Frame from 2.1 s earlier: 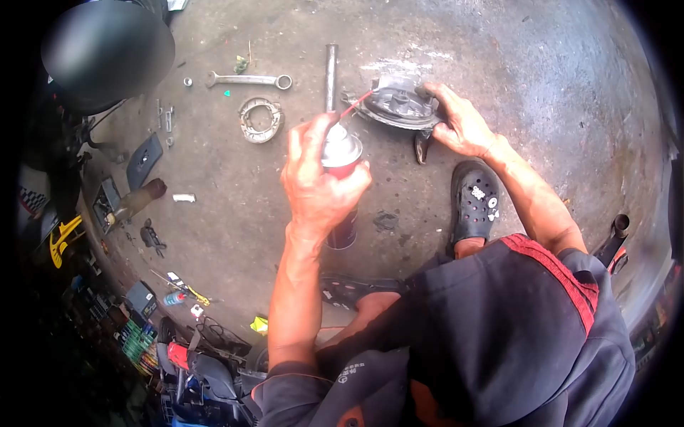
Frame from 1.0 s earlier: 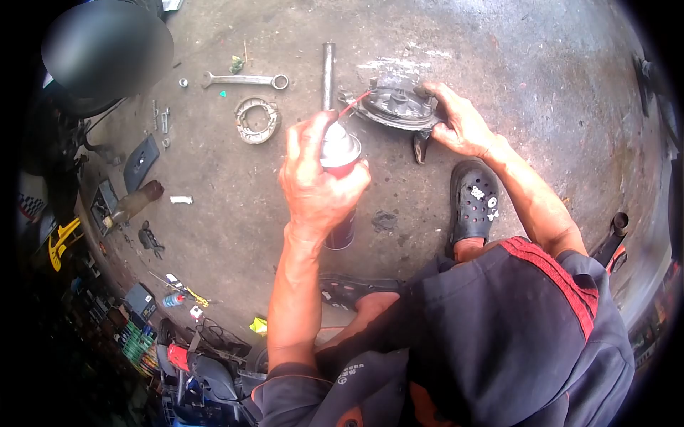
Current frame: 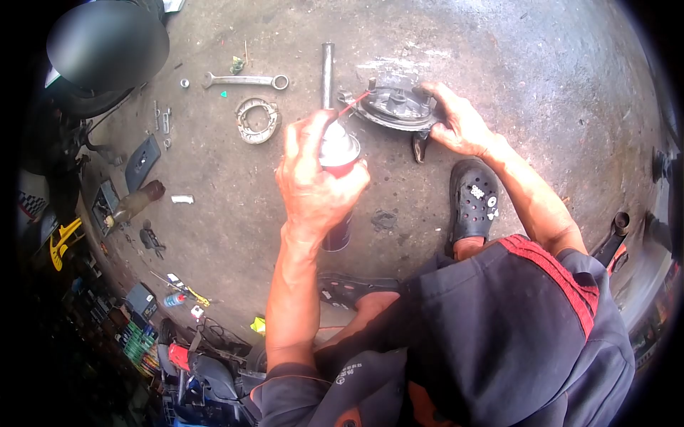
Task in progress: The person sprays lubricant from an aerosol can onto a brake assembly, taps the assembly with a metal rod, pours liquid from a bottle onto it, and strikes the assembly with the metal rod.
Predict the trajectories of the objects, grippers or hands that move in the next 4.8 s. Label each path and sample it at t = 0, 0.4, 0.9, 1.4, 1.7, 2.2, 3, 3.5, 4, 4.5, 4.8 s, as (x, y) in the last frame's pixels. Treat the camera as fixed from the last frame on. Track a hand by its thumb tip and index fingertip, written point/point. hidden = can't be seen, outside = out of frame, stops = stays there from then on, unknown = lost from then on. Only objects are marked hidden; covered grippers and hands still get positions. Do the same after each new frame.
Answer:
blue aerosol can with red straw: (337, 181) (334, 179) (332, 175) (332, 176) (333, 177) (333, 175) (267, 185) hidden (303, 180) (331, 174) (331, 172)
left hand: (354, 158)/(331, 111) (352, 156)/(331, 109) (349, 151)/(329, 103) (348, 153)/(328, 106) (349, 153)/(329, 106) (350, 151)/(329, 103) (218, 140)/(169, 127) (74, 183)/(38, 151) (322, 154)/(295, 97) (351, 150)/(332, 97) (350, 147)/(332, 95)

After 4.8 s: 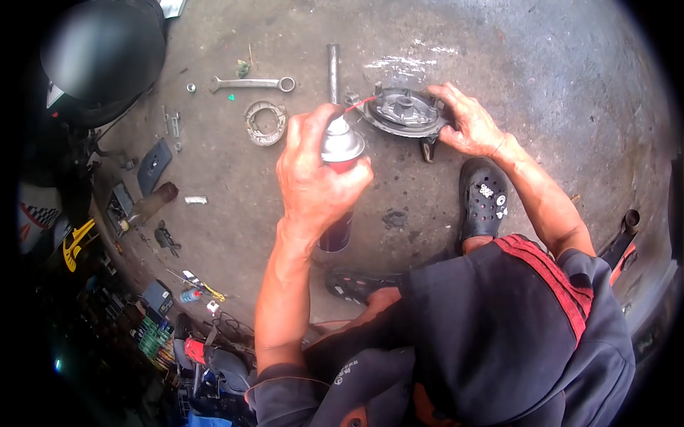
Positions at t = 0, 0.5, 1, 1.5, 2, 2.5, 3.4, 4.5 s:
blue aerosol can with red straw: (339, 181) (339, 179) (339, 180) (339, 180) (339, 180) (337, 179) (200, 197) (330, 178)

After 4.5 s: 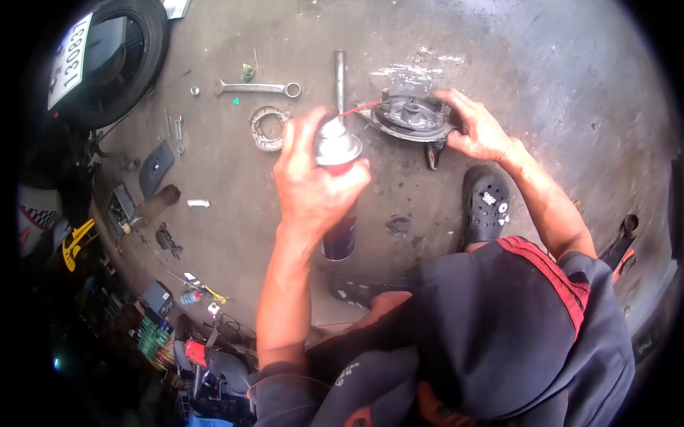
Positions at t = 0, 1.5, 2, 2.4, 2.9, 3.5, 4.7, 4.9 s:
blue aerosol can with red straw: (338, 187) (342, 190) (204, 196) (216, 206) (219, 217) (209, 238) stops
round brake assembly with lever arm: (411, 117) (411, 120) (409, 135) (406, 141) (398, 147) (430, 118) (425, 105) (417, 99)
long metal rod: (341, 104) (341, 104) (341, 104) (341, 104) (341, 104) (338, 130) (108, 211) (355, 119)
left hand: (357, 159)/(328, 110) (360, 162)/(334, 117) (184, 184)/(153, 209) (207, 196)/(174, 225) (203, 221)/(175, 246) (353, 195)/(332, 173) (222, 200)/(222, 203) (350, 182)/(332, 184)
right hand: (453, 137)/(434, 97) (453, 136)/(434, 96) (450, 149)/(432, 114) (432, 151)/(432, 102) (412, 147)/(411, 133) (448, 123)/(445, 107) (443, 111)/(436, 94) (438, 106)/(436, 90)

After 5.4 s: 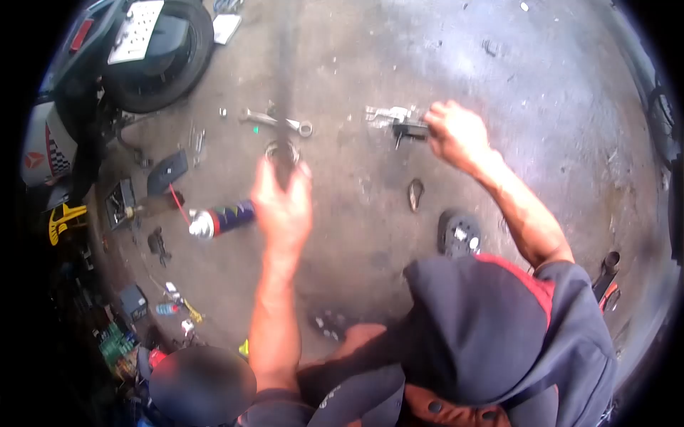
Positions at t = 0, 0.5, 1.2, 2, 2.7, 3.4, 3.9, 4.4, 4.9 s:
round brake assembly with lever arm: (413, 127) (391, 123) (398, 132) (402, 129) (407, 132) (416, 130) (422, 129) (427, 137) (412, 180)
long metal rod: (283, 91) (99, 149) (339, 101) (348, 111) (363, 126) (161, 129) (282, 121) (359, 125) (333, 116)
left hand: (304, 164)/(289, 157) (184, 123)/(184, 139) (325, 181)/(313, 170) (346, 175)/(333, 168) (341, 183)/(329, 174) (262, 117)/(266, 126) (348, 179)/(339, 173) (357, 176)/(348, 166) (368, 172)/(359, 158)
right hand: (432, 130)/(430, 120) (401, 128)/(400, 114) (414, 137)/(412, 122) (421, 136)/(417, 122) (426, 141)/(423, 128) (430, 136)/(432, 129) (435, 133)/(438, 127) (444, 137)/(446, 134) (422, 161)/(410, 177)

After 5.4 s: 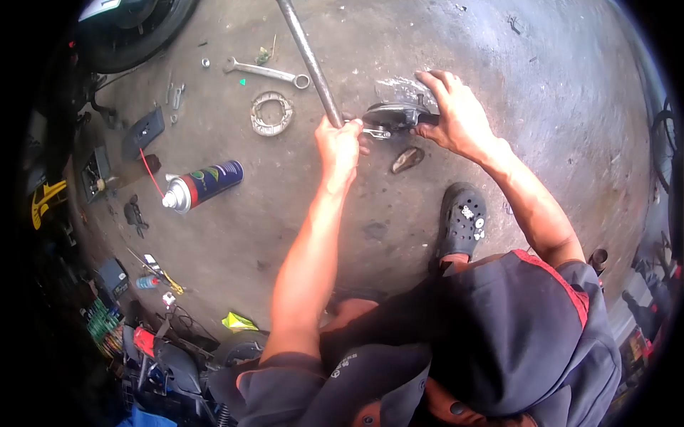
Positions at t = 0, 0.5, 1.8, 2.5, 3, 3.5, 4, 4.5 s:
round brake assembly with lever arm: (395, 116) (383, 80) (406, 86) (405, 89) (408, 86) (410, 86) (396, 92) (376, 141)
long metal rod: (310, 62) (324, 48) (320, 52) (208, 12) (129, 58) (301, 117) (304, 198) hidden
left hand: (359, 121)/(354, 119) (342, 112)/(332, 108) (331, 128)/(319, 122) (259, 56)/(250, 57) (253, 77)/(246, 84) (264, 189)/(249, 173) (272, 230)/(255, 205) (330, 179)/(327, 155)
right hand: (418, 122)/(424, 79) (395, 90)/(405, 76) (417, 97)/(430, 89) (412, 97)/(430, 90) (415, 98)/(431, 90) (416, 86)/(423, 79) (415, 73)/(405, 86) (364, 119)/(383, 135)

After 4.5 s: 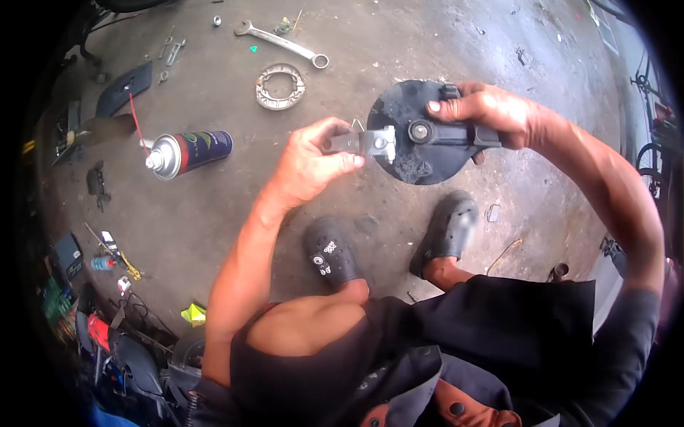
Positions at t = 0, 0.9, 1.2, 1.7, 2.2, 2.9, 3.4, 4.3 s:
round brake assembly with lever arm: (423, 131) (394, 108) (390, 129) (376, 147) (388, 144) (390, 157) (383, 147) (411, 131)
left hand: (364, 161)/(360, 137) (358, 153)/(350, 157) (339, 171)/(323, 152) (352, 186)/(339, 159) (365, 189)/(362, 161) (367, 209)/(354, 156) (360, 193)/(338, 142) unknown
right hand: (429, 108)/(428, 128) (420, 71)/(386, 82) (429, 87)/(406, 93) (409, 104)/(387, 110) (423, 96)/(394, 95) (422, 101)/(409, 106) (415, 88)/(388, 109) (455, 101)/(433, 102)

